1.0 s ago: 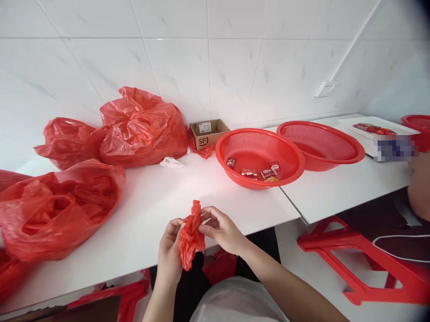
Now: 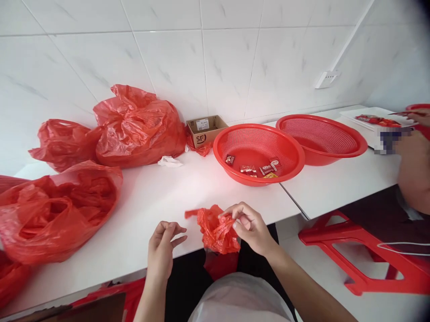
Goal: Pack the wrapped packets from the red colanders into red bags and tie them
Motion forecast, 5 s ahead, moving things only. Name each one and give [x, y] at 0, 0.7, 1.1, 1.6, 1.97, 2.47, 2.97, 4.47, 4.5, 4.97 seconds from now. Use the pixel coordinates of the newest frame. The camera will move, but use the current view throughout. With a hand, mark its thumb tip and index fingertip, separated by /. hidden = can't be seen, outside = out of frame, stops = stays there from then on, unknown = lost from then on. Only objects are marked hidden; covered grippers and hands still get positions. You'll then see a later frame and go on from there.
small red plastic bag: [216, 229] [181, 220] [194, 212] [209, 211] [205, 215] [207, 223] [206, 218] [204, 216] [204, 216] [205, 212]
red packet with white lettering: [248, 170] [248, 170] [248, 170] [248, 170] [248, 170] [246, 168] [245, 167] [217, 203] stops
small dark red and white packet: [230, 160] [230, 160] [230, 160] [230, 160] [230, 160] [230, 160] [230, 160] [227, 153] [226, 149] [203, 222]
left hand: [175, 221]/[173, 231] [161, 226]/[159, 228] [157, 228]/[144, 218] [191, 223]/[191, 229] [181, 216]/[184, 218] [162, 229]/[164, 213] [173, 227]/[163, 218] [175, 229]/[163, 209] [174, 229]/[162, 210] [177, 225]/[166, 207]
right hand: [231, 222]/[234, 222] [227, 229]/[230, 232] [240, 198]/[239, 201] [241, 201]/[240, 204] [220, 214]/[209, 207] [237, 183]/[219, 176] [239, 164]/[238, 161] [227, 150]/[221, 150] [227, 150]/[221, 150] [228, 164]/[219, 160]

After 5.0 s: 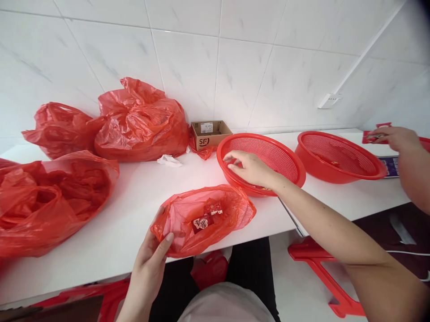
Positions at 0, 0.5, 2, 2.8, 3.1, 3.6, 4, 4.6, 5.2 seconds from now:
small red plastic bag: [203, 219] [203, 221] [202, 221] [201, 222] [200, 222] [199, 221] [197, 224] stops
yellow packet: [270, 188] [270, 188] [224, 192] [208, 218] stops
dark red rectangular packet: [268, 182] [268, 182] [268, 182] [260, 182] [258, 183] [231, 207] [193, 240] stops
small red packet with round white logo: [279, 177] [279, 177] [279, 177] [279, 177] [279, 177] [279, 177] [262, 182] [244, 187] [238, 178]
left hand: [174, 230]/[164, 209] [174, 232]/[166, 210] [174, 229]/[165, 209] [175, 230]/[165, 209] [173, 234]/[164, 212] [175, 233]/[165, 210] [171, 237]/[160, 214] stops
right hand: [231, 171]/[223, 167] [247, 170]/[246, 170] [231, 182]/[221, 173] [261, 189]/[259, 187] [257, 187]/[258, 186] [225, 185]/[219, 179] [269, 189]/[264, 181] [246, 199]/[243, 199] [238, 182]/[228, 173]

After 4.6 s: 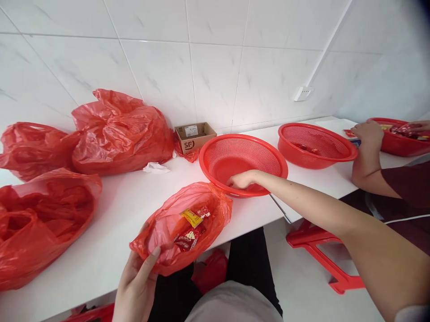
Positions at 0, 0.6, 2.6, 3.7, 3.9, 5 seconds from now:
small red plastic bag: [183, 227] [183, 229] [167, 218] [168, 195] [176, 196] [174, 228]
small red packet with round white logo: [230, 184] [221, 176] hidden hidden hidden hidden
left hand: [159, 244]/[149, 224] [158, 244]/[148, 225] [48, 208]/[53, 185] [125, 150]/[142, 148] [130, 153]/[147, 150] [163, 181]/[180, 196]
right hand: [234, 195]/[231, 196] [222, 180]/[212, 173] [236, 151]/[233, 152] [187, 239]/[191, 235] [185, 227]/[184, 221] [187, 197]/[189, 201]

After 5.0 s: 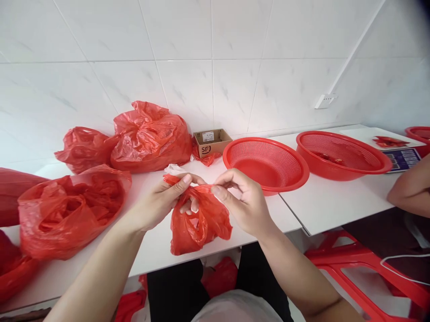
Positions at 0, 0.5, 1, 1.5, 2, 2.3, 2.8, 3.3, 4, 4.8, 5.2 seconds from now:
small red plastic bag: [199, 217] [202, 224] [205, 215] [197, 226] [198, 234] [198, 219] [207, 216] [207, 212] [210, 214] [211, 221] [212, 216]
left hand: [191, 177]/[202, 192] [186, 207]/[197, 206] [185, 217]/[191, 211] [185, 192]/[193, 198] [197, 199]/[195, 210] [194, 205]/[183, 212] [198, 211]/[203, 200] [198, 202]/[201, 204] [200, 202]/[207, 202] [207, 193]/[197, 209] [205, 192]/[212, 194]
right hand: [211, 191]/[213, 195] [205, 188]/[195, 183] [216, 170]/[222, 181] [190, 187]/[193, 194] [196, 185]/[200, 184] [201, 200]/[207, 201] [208, 190]/[213, 192] [210, 203]/[211, 195] [214, 191]/[213, 194] [196, 184]/[193, 185] [207, 184]/[205, 177]

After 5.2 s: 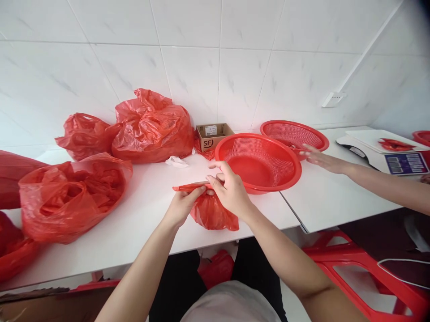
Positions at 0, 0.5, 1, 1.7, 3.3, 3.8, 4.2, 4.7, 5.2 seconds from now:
small red plastic bag: [213, 209] [208, 205] [204, 217] [200, 224] hidden hidden hidden hidden hidden
left hand: [207, 185]/[213, 187] [208, 200]/[206, 198] [202, 195]/[208, 189] [200, 198]/[203, 194] unknown
right hand: [210, 177]/[208, 170] [214, 193]/[209, 188] [209, 191]/[208, 190] [205, 199]/[205, 197] [194, 233]/[190, 233] [203, 229]/[201, 229] stops

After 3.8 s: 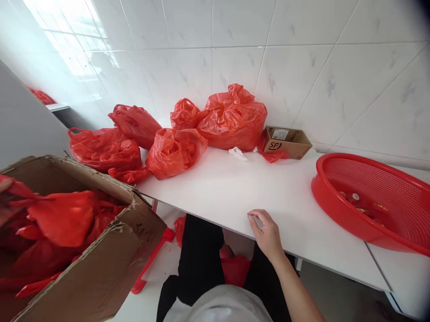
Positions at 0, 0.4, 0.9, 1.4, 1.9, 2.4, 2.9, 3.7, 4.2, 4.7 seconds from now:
small red plastic bag: hidden hidden hidden hidden [233, 150] [262, 205] [254, 203] [270, 216] [266, 215] [260, 249]
red plastic colander: [376, 201] [376, 201] [376, 201] [376, 201] [376, 201] [376, 201] [376, 201] [376, 201] [392, 198] [349, 199]
right hand: [252, 217]/[249, 217] [251, 217]/[248, 217] [252, 215]/[248, 214] [251, 217]/[246, 216] [267, 211]/[262, 209] [264, 218]/[261, 215] [280, 218]/[281, 204] [280, 214]/[266, 199] [344, 208]/[344, 194] [326, 196]/[324, 183]

